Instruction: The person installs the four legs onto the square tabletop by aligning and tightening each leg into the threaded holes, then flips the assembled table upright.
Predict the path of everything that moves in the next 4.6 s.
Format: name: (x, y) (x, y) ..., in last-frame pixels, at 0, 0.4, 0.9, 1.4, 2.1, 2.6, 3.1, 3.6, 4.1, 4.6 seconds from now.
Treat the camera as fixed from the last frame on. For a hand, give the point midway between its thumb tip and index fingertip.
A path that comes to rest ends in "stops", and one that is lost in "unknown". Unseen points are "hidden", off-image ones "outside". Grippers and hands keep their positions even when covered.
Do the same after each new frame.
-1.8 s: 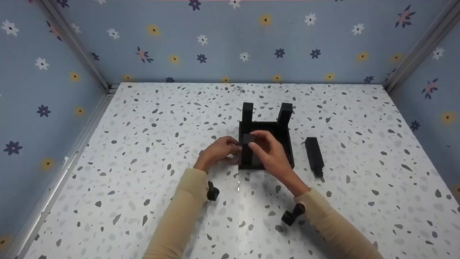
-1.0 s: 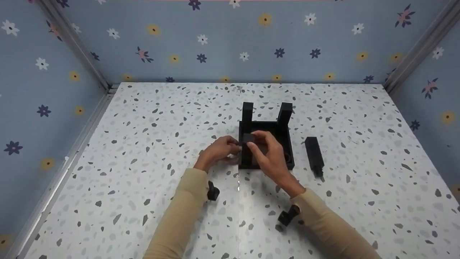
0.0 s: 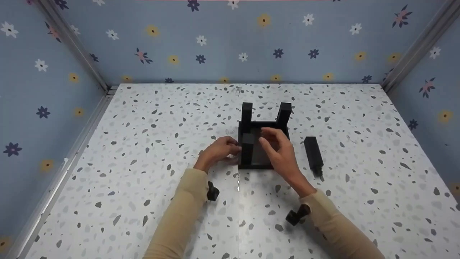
black square table leg: (313, 156) (313, 156) (313, 156) (313, 156) (313, 156) (313, 152) (310, 146) (307, 139) (296, 141) (291, 145)
right hand: (256, 131) (281, 124) (300, 127) (310, 131) (308, 138) (310, 134) (313, 128) (312, 126) (299, 130) (294, 135)

